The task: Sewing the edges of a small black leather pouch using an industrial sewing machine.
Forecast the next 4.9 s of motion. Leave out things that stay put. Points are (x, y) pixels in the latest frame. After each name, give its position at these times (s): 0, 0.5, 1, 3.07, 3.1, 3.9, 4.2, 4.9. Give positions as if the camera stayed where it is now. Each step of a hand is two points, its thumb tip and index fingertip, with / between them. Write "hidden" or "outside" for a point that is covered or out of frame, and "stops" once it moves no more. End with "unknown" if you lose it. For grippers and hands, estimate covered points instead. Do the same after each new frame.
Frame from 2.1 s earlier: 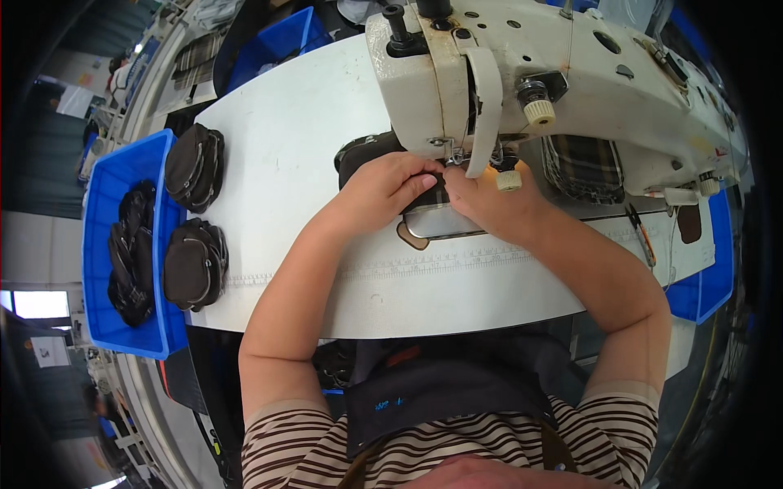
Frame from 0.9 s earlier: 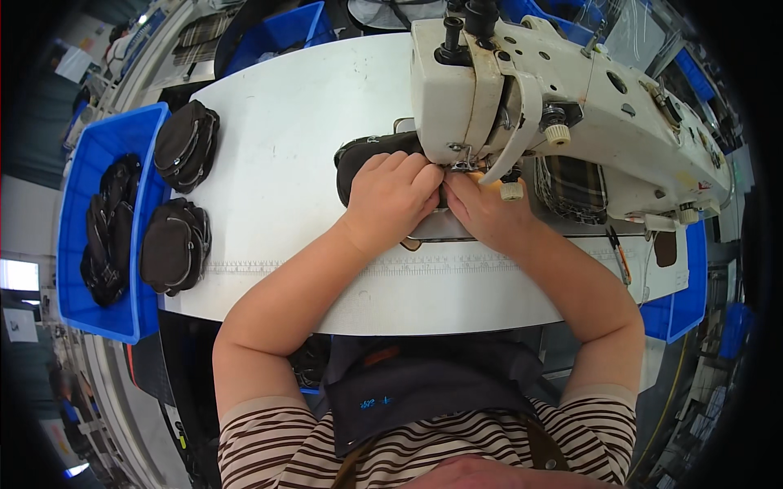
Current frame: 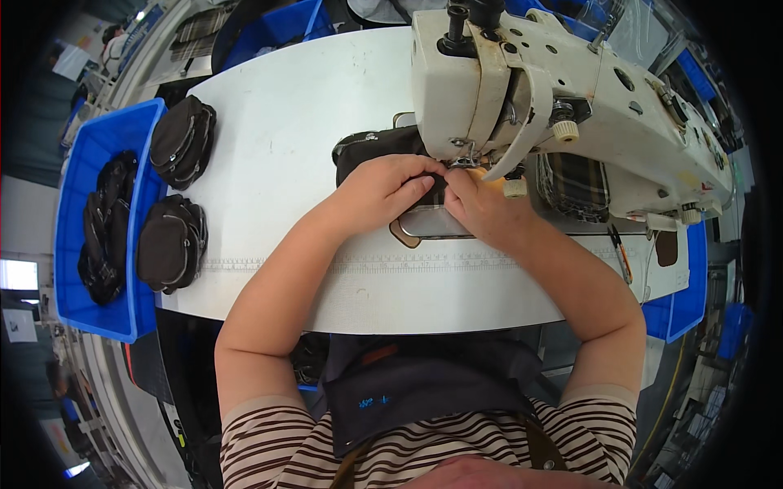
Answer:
left hand: (429, 183)/(441, 173) (431, 181)/(435, 174) (431, 194)/(427, 181) (424, 198)/(439, 190) (425, 198)/(439, 190) (426, 190)/(432, 181) (426, 184)/(425, 173) (428, 179)/(426, 167)
right hand: (457, 183)/(452, 170) (454, 196)/(465, 203) (457, 184)/(451, 172) (460, 231)/(453, 219) (459, 232)/(453, 220) (459, 229)/(441, 207) (458, 226)/(447, 206) (458, 220)/(437, 187)

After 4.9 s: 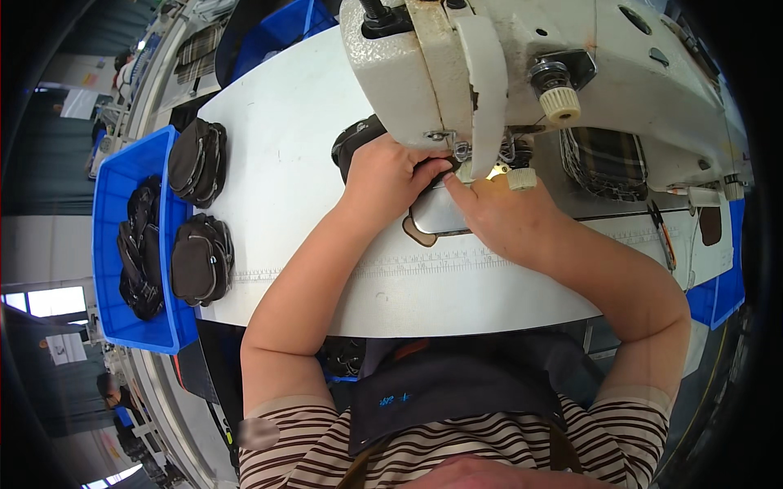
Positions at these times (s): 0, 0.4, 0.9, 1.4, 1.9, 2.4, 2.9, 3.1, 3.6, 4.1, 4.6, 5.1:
small black zippered pouch: (384, 152) (383, 151) (384, 171) (385, 170) (386, 168) (394, 178) (391, 176) (394, 180) (408, 193) (405, 189) (407, 184) (414, 194)
left hand: (443, 167)/(440, 154) (442, 165)/(441, 155) (435, 204)/(437, 181) (439, 188)/(447, 177) (433, 198)/(444, 186) (428, 163)/(441, 152) (431, 190)/(448, 170) (435, 192)/(449, 169) (449, 206)/(448, 166) (435, 255)/(450, 183) (418, 212)/(447, 184) (438, 227)/(459, 186)
right hand: (483, 208)/(455, 175) (482, 205)/(457, 174) (481, 211)/(460, 185) (479, 217)/(462, 199) (474, 220)/(455, 193) (471, 219)/(454, 192) (475, 219)/(464, 198) (478, 222)/(465, 200) (488, 210)/(475, 192) (488, 217)/(473, 201) (489, 217)/(474, 204) (489, 209)/(482, 202)

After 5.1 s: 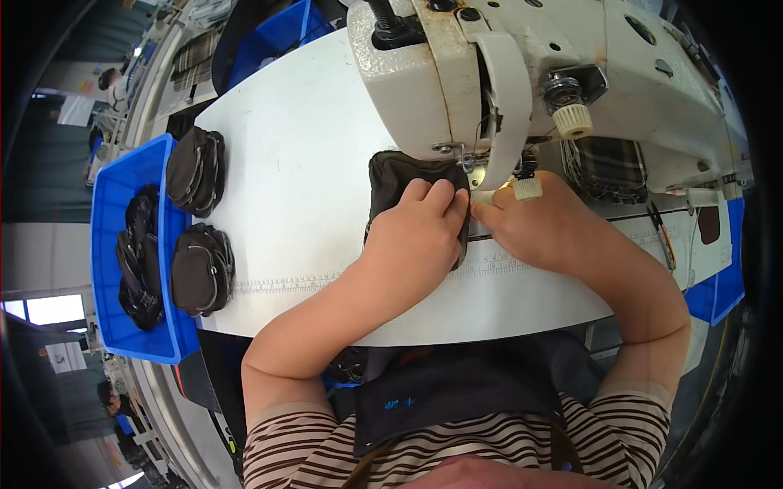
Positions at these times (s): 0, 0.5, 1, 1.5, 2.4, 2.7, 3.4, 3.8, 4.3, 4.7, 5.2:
small black zippered pouch: (416, 202) (414, 191) (414, 184) (414, 184) (413, 176) (413, 172) (412, 169) stops
left hand: (441, 235)/(461, 193) (439, 220)/(458, 180) (436, 207)/(459, 185) (438, 204)/(454, 189) (438, 199)/(457, 175) (444, 212)/(452, 174) (433, 199)/(457, 178) (436, 191)/(444, 173) (431, 177)/(432, 172) (433, 178)/(438, 168) (442, 191)/(446, 180)
right hand: (491, 216)/(484, 208) (493, 206)/(480, 196) (482, 233)/(462, 219) (485, 233)/(475, 220) (489, 220)/(481, 208) (493, 219)/(479, 206) (484, 222)/(466, 198) (482, 228)/(464, 205) (477, 209)/(464, 194) (479, 210)/(468, 199) (477, 225)/(465, 209)

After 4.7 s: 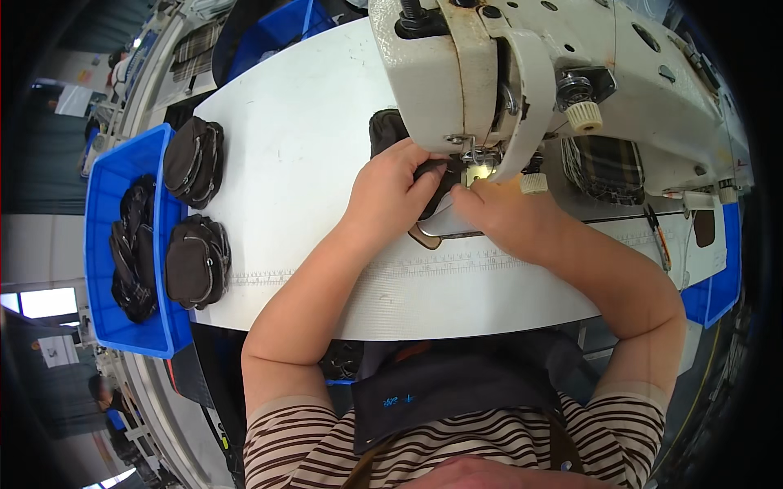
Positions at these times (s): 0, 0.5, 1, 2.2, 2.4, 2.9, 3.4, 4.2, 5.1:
small black zippered pouch: (414, 159) (415, 159) (413, 164) (408, 155) (407, 154) (404, 149) (403, 150) (400, 146) (391, 153)
left hand: (435, 173)/(439, 164) (443, 186)/(447, 175) (441, 210)/(459, 184) (447, 195)/(463, 180) (444, 202)/(456, 183) (444, 191)/(453, 173) (437, 191)/(457, 176) (434, 197)/(458, 179) (438, 186)/(453, 173)
right hand: (479, 206)/(468, 194) (477, 221)/(465, 205) (481, 234)/(479, 225) (487, 229)/(469, 204) (487, 229)/(468, 202) (487, 214)/(468, 188) (477, 225)/(456, 194) (480, 226)/(459, 189) (481, 217)/(459, 183)

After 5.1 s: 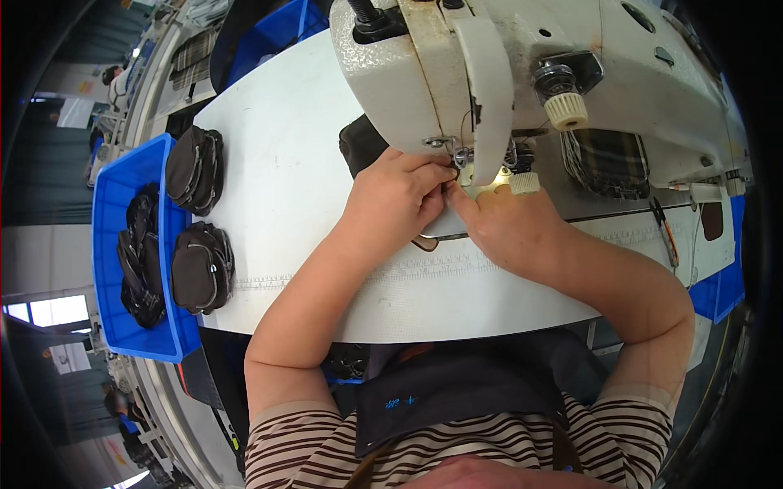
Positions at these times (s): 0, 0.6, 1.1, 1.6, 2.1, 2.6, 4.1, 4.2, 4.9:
small black zippered pouch: (387, 155) (384, 161) (384, 162) (395, 173) stops
left hand: (435, 187)/(450, 172) (446, 196)/(456, 172) (442, 197)/(449, 177) (407, 199)/(423, 172) (414, 188)/(422, 177) (438, 196)/(446, 174) (441, 208)/(451, 195) (446, 210)/(455, 196) (445, 196)/(452, 183)
right hand: (481, 216)/(457, 182) (491, 208)/(477, 186) (484, 217)/(467, 198) (480, 217)/(460, 188) (477, 215)/(457, 187) (475, 213)/(458, 188) (483, 236)/(464, 212) (486, 237)/(465, 210) (488, 213)/(467, 186)

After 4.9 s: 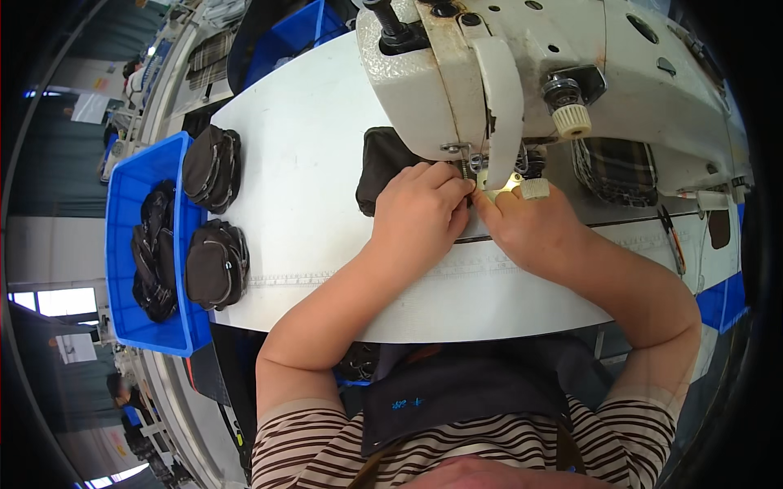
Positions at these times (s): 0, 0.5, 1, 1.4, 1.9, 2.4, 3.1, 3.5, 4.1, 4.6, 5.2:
left hand: (457, 201)/(464, 188) (464, 205)/(469, 192) (463, 194)/(463, 187) (445, 212)/(438, 203) (446, 206)/(447, 189) (452, 196)/(459, 187) (461, 207)/(466, 197) (462, 196)/(465, 185) (456, 201)/(461, 185) (462, 199)/(463, 186) (456, 200)/(461, 180)
right hand: (499, 218)/(479, 191) (498, 231)/(479, 206) (506, 217)/(483, 190) (504, 213)/(483, 187) (491, 220)/(471, 199) (488, 217)/(478, 202) (493, 240)/(485, 226) (498, 223)/(486, 207) (499, 223)/(480, 192) (497, 218)/(484, 199) (502, 213)/(492, 199)

